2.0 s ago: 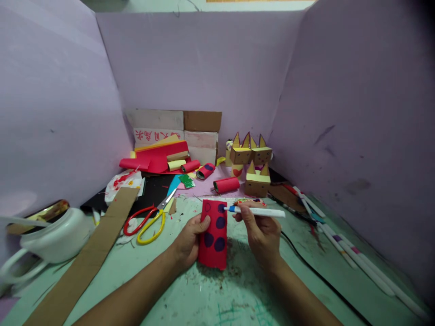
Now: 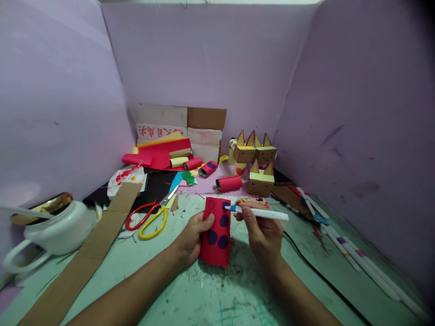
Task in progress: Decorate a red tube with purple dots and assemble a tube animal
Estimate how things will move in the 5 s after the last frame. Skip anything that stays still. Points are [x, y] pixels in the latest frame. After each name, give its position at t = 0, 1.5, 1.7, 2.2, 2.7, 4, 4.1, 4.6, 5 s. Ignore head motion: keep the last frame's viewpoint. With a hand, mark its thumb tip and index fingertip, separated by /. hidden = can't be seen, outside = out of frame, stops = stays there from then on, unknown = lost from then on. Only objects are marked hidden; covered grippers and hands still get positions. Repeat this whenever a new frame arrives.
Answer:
white marker with blue collar: [258, 213] [258, 211] [258, 212] [258, 212] [260, 211] [267, 211] stops
right hand: [243, 207]/[237, 209] [244, 207]/[238, 210] [243, 207]/[239, 209] [244, 206]/[240, 210] [245, 205]/[240, 209] [255, 203]/[247, 206] stops

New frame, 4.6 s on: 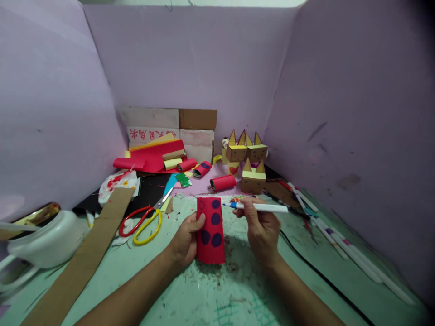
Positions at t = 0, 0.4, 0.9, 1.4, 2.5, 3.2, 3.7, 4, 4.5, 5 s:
red tube with purple dots: [210, 231] [210, 231] [211, 231] [211, 231] [211, 231] [211, 231] [210, 231] [208, 226] [208, 229] [201, 222]
white marker with blue collar: [256, 206] [255, 206] [253, 208] [253, 208] [247, 211] [254, 208] [262, 207] [259, 207] [232, 218] [225, 211]
left hand: [211, 214]/[213, 215] [210, 214]/[213, 214] [210, 215]/[212, 213] [211, 214]/[214, 214] [213, 215]/[215, 215] [212, 213]/[214, 215] [210, 213]/[214, 214] [211, 217]/[211, 211] [216, 223]/[214, 209] [210, 216]/[208, 204]
right hand: [246, 201]/[238, 205] [244, 201]/[237, 205] [241, 203]/[235, 207] [241, 203]/[235, 209] [233, 209]/[230, 209] [242, 203]/[236, 209] [250, 200]/[243, 200] [247, 201]/[242, 196] [221, 218]/[220, 206] [207, 227]/[220, 198]

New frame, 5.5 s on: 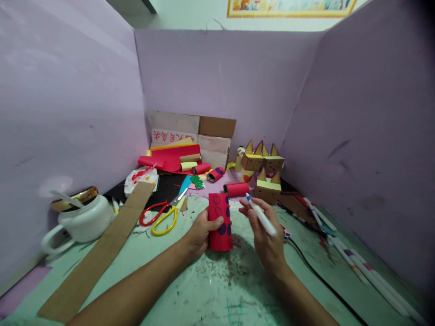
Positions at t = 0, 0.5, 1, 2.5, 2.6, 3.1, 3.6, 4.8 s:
red tube with purple dots: [220, 222] [222, 224] [226, 231] [223, 228] [224, 227] [227, 229] stops
white marker with blue collar: [260, 214] [271, 200] [270, 209] [272, 225] [273, 227] [279, 222] [267, 219] [267, 219]
right hand: [250, 211]/[250, 202] [265, 193]/[253, 193] [264, 203]/[254, 200] [257, 216]/[251, 218] [255, 219]/[250, 220] [263, 213]/[254, 213] [251, 214]/[246, 210] [252, 214]/[246, 212]

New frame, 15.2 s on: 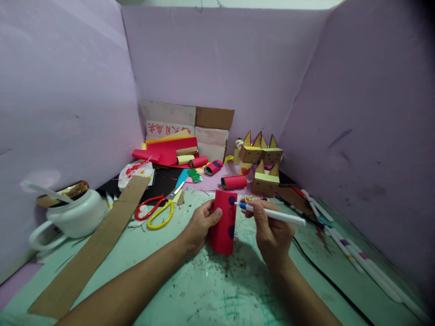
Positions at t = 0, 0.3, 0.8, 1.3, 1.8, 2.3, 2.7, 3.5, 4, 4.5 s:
white marker with blue collar: [269, 213] [270, 212] [268, 213] [268, 213] [269, 213] [265, 212] [264, 214] [259, 214] stops
right hand: [253, 205]/[247, 210] [254, 205]/[248, 205] [253, 206]/[246, 208] [252, 206]/[245, 211] [253, 205]/[246, 211] [251, 205]/[243, 207] [250, 207]/[242, 210] [244, 208]/[238, 212] stops

